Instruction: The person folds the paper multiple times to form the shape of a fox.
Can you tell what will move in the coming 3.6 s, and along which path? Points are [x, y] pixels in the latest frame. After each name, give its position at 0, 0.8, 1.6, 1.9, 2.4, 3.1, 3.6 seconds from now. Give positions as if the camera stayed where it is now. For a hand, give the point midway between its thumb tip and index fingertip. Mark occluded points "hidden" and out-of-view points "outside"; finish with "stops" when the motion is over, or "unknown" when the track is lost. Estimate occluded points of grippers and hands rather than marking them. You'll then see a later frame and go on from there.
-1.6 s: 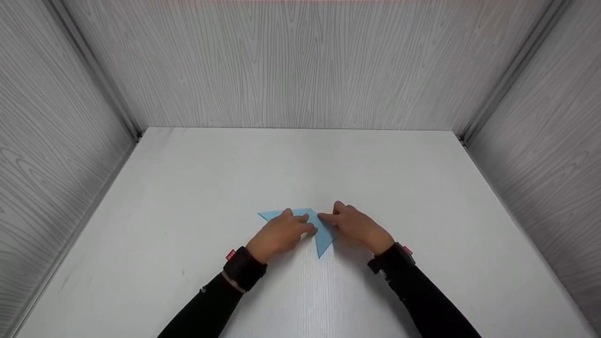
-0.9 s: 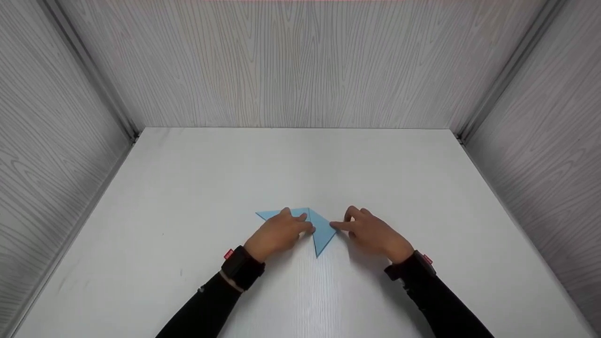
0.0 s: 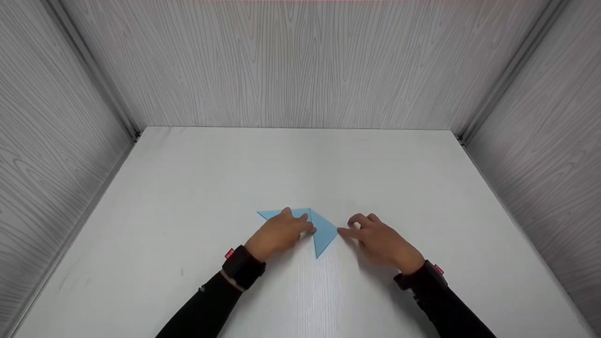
left hand: [301, 229] [302, 230] [301, 230] [301, 229] [267, 206] [267, 208] [275, 202]
right hand: [348, 229] [345, 229] [318, 216] [315, 216] stops

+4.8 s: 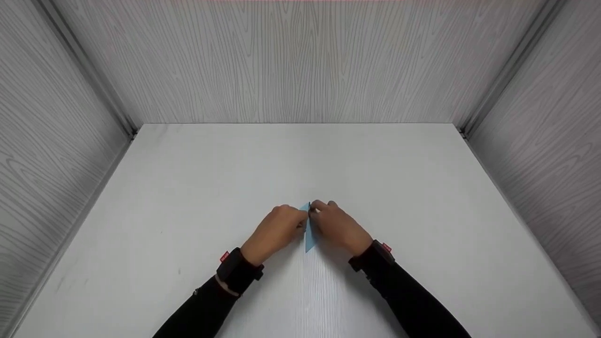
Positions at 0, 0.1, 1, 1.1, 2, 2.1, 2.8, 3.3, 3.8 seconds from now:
left hand: [298, 224] [298, 223] [302, 222] [302, 224] [299, 228] [298, 229] [298, 231] [299, 231] [294, 202]

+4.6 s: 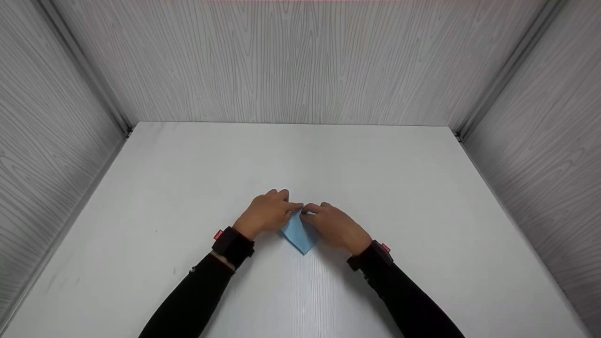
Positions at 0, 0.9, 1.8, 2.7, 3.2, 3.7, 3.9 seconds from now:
left hand: [293, 203] [286, 210] [272, 221] [262, 229] [259, 234] [269, 215] [277, 213]

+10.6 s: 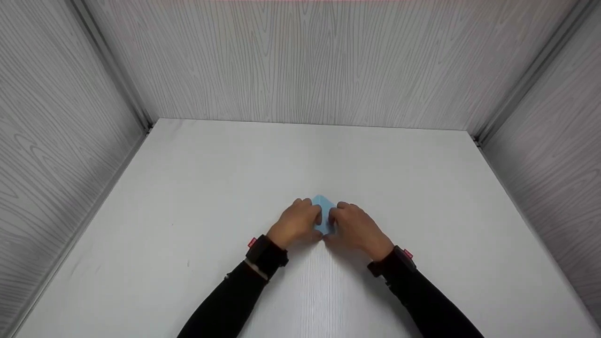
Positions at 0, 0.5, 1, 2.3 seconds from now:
right hand: [325, 226] [330, 222] [330, 223] [344, 211]

